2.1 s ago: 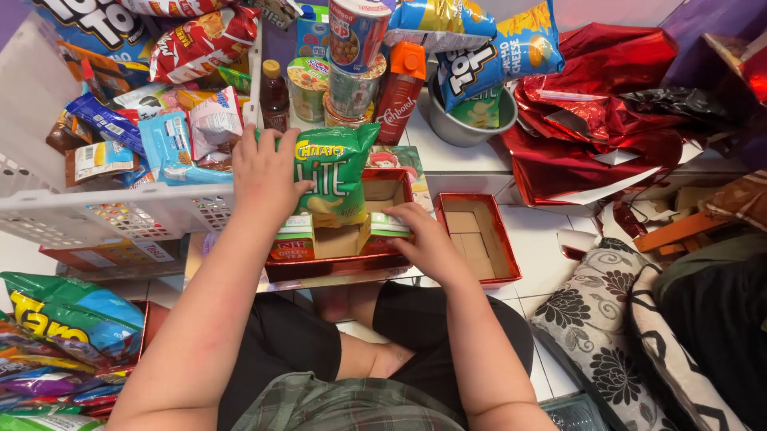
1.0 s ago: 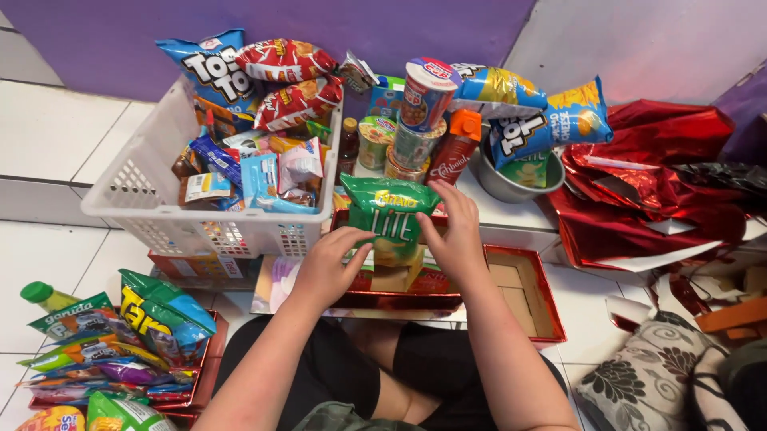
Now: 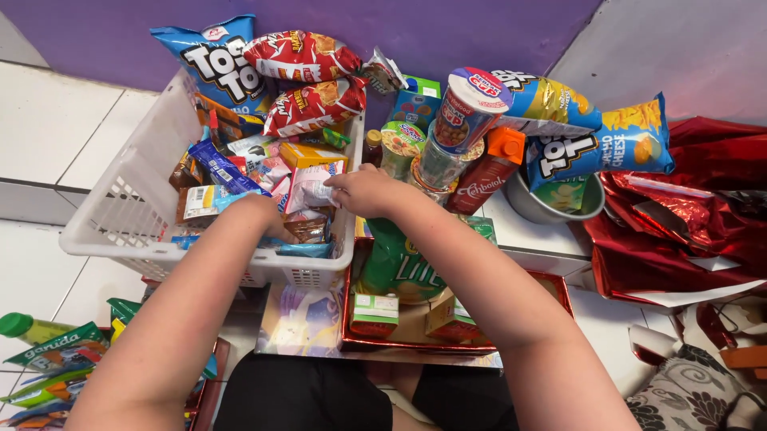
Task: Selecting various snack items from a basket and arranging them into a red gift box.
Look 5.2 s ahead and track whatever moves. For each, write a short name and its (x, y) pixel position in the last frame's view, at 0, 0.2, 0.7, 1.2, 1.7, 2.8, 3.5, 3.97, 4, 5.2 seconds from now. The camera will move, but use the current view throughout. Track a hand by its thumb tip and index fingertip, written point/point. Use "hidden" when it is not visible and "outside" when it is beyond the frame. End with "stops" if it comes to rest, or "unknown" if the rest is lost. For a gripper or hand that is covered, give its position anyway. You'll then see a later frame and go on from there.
yellow Tricks snack box: (312, 156) (312, 156) (312, 156) (312, 156) (312, 156) (312, 156) (323, 158) (324, 160) (326, 159) (475, 336)
pink Sponge snack packet: (313, 187) (316, 186) (309, 188) (303, 202) hidden (286, 212) stops
light blue snack packet: (234, 202) (239, 195) (182, 223) stops
left hand: (292, 243)/(270, 219) (277, 229)/(266, 216) (271, 198)/(266, 191) (322, 151)/(320, 164) (284, 186)/(285, 183) (317, 192)/(319, 186) (301, 156)/(298, 151) (300, 165)/(301, 153) (300, 166)/(300, 152) (455, 352)/(408, 291)
right hand: (337, 192)/(330, 187) (334, 197)/(333, 195) (334, 206)/(335, 193) (336, 195)/(333, 190) (335, 202)/(321, 192) (334, 175)/(331, 186) (332, 212)/(333, 215) (326, 196)/(324, 182) (326, 190)/(323, 167) (487, 386)/(521, 318)

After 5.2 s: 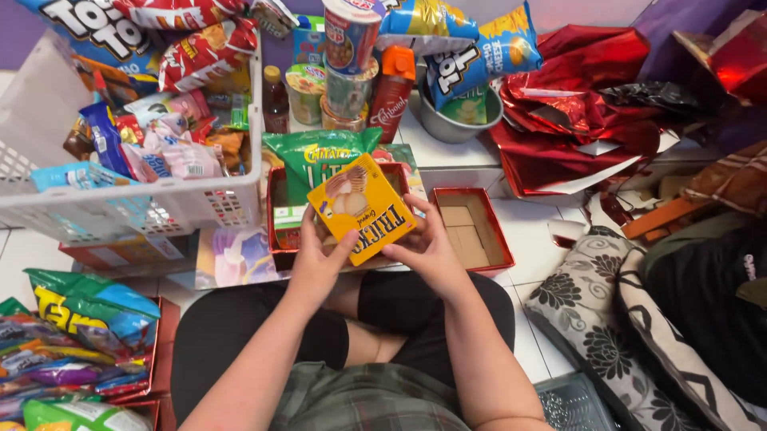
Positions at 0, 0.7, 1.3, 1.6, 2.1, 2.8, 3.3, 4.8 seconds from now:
green Chitato Lite chip bag: (318, 162) (318, 162) (328, 168) (332, 167) (328, 161) (332, 158) (322, 155) (322, 155)
yellow Tricks snack box: (362, 210) (442, 226) (397, 152) (394, 159) (386, 162) (382, 175) stops
left hand: (354, 232)/(312, 199) (358, 294)/(354, 266) (305, 176)/(291, 139) (313, 169)/(301, 128) (310, 169)/(299, 126) (312, 168)/(299, 116) (297, 232)/(289, 208) (292, 238)/(290, 205)
right hand: (384, 252)/(406, 197) (465, 246)/(489, 201) (405, 163)/(417, 130) (403, 175)/(411, 144) (394, 181)/(399, 150) (391, 180)/(390, 158) (385, 229)/(385, 196) (373, 224)/(382, 193)

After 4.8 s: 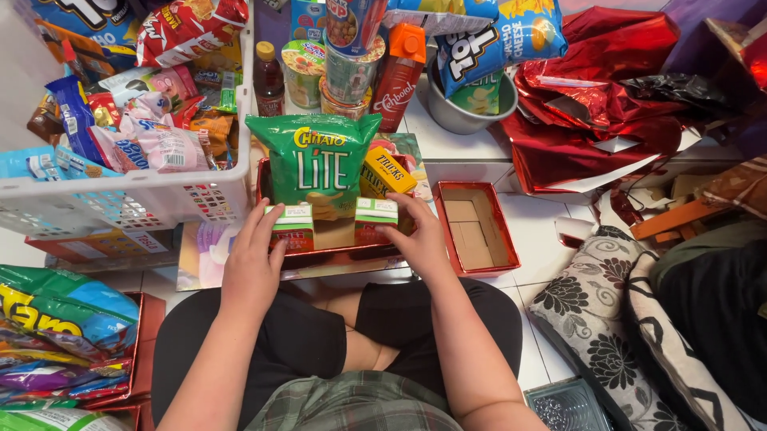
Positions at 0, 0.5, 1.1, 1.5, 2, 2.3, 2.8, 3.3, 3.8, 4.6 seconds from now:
yellow Tricks snack box: (385, 175) (385, 175) (385, 175) (388, 180) (376, 156) (384, 165) (384, 165) (386, 182) (390, 170) (387, 178)
small red and green drink carton: (375, 220) (387, 211) (368, 212) (320, 195) (368, 190) (384, 194) (373, 212) (370, 221) stops
left hand: (284, 242)/(282, 206) (283, 241)/(282, 206) (359, 236)/(343, 191) (332, 215)/(296, 179) (359, 214)/(346, 174) (372, 216)/(358, 177) (348, 246)/(355, 221) (355, 237)/(343, 204) (354, 241)/(356, 204) (361, 218)/(365, 177)
right hand: (375, 229)/(386, 195) (386, 219)/(407, 184) (419, 193)/(408, 163) (396, 195)/(402, 161) (388, 182)/(384, 159) (400, 201)/(407, 164) (383, 222)/(372, 191) (400, 187)/(408, 164) (400, 185)/(402, 149) (380, 240)/(372, 200)

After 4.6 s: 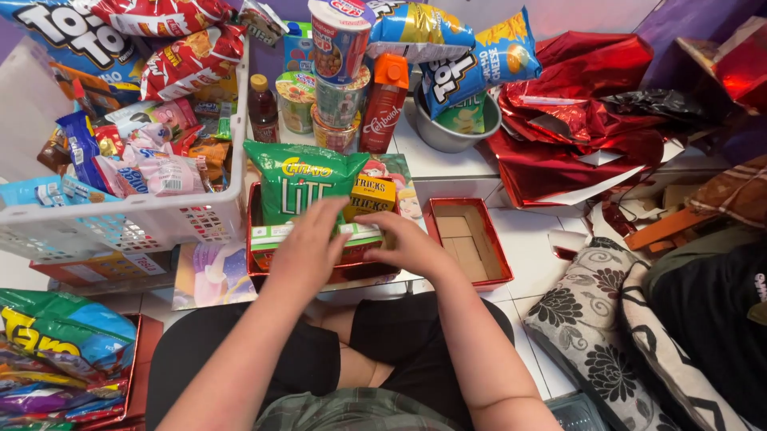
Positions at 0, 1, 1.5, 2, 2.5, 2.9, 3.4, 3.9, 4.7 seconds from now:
green Chitato Lite chip bag: (304, 182) (314, 189) (320, 191) (318, 188) (301, 191) stops
small red and green drink carton: (358, 241) (382, 235) (383, 235) (383, 235) (383, 235) (383, 235) (379, 236) (384, 240) (368, 237)
left hand: (345, 237)/(348, 198) (316, 222)/(313, 183) (331, 216)/(326, 157) (311, 199)/(313, 145) (360, 255)/(347, 232) (361, 257)/(352, 232) (298, 274)/(276, 234) (295, 283)/(270, 232) (309, 281)/(285, 234)
right hand: (366, 257)/(357, 219) (387, 239)/(385, 208) (380, 205)/(369, 177) (388, 204)/(372, 168) (385, 201)/(378, 170) (390, 191)/(392, 157) (387, 243)/(389, 210) (395, 248)/(391, 212) (362, 249)/(368, 213)

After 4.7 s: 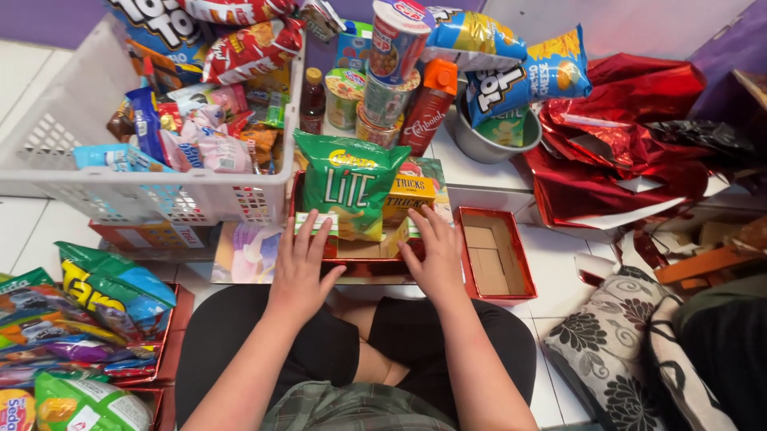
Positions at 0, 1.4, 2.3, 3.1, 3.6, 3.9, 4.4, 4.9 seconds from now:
small red and green drink carton: (405, 233) (422, 236) stops
pink Sponge snack packet: (222, 154) (213, 158) (272, 118) (451, 156) (427, 199) (415, 202) (419, 200) (404, 209)
pink Sponge snack packet: (182, 152) (182, 152) (213, 98) (285, 188) (312, 201) (320, 205) stops
left hand: (346, 268)/(330, 219) (176, 180)/(144, 154) (207, 102)/(191, 73) (292, 204)/(260, 166) (319, 216)/(292, 182) (326, 218)/(301, 184) stops
right hand: (399, 243)/(410, 209) (220, 171)/(211, 171) (259, 136)/(288, 119) (441, 182)/(472, 150) (429, 211)/(434, 185) (428, 207)/(424, 191) (427, 204)/(426, 189) (416, 212)/(407, 198)

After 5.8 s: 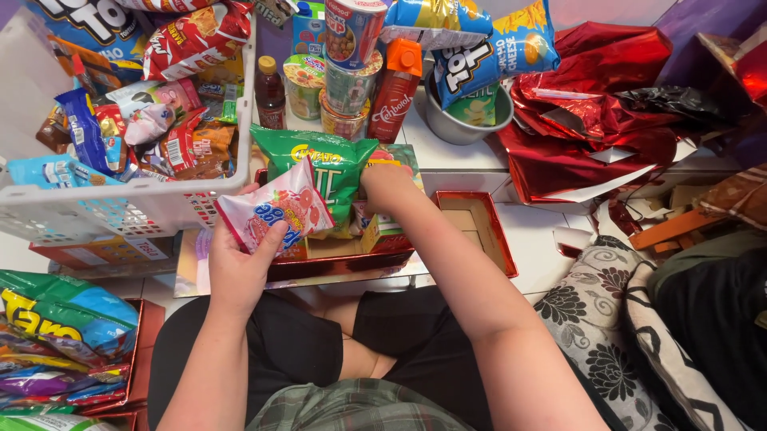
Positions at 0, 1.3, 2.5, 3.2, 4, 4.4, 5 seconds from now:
pink Sponge snack packet: (276, 212) (339, 236) (331, 245) (334, 239) (335, 241) (333, 239) (328, 233)
left hand: (286, 224)/(257, 188) (321, 241)/(331, 216) (315, 232)/(314, 232) (323, 249)/(322, 233) (323, 253)/(325, 238) (323, 250)/(326, 234) (319, 246)/(325, 225)
right hand: (369, 213)/(369, 198) (349, 246)/(355, 184) (350, 246)/(340, 228) (352, 245)/(344, 226) (351, 248)/(343, 227) (351, 246)/(344, 226) (335, 245)/(341, 229)

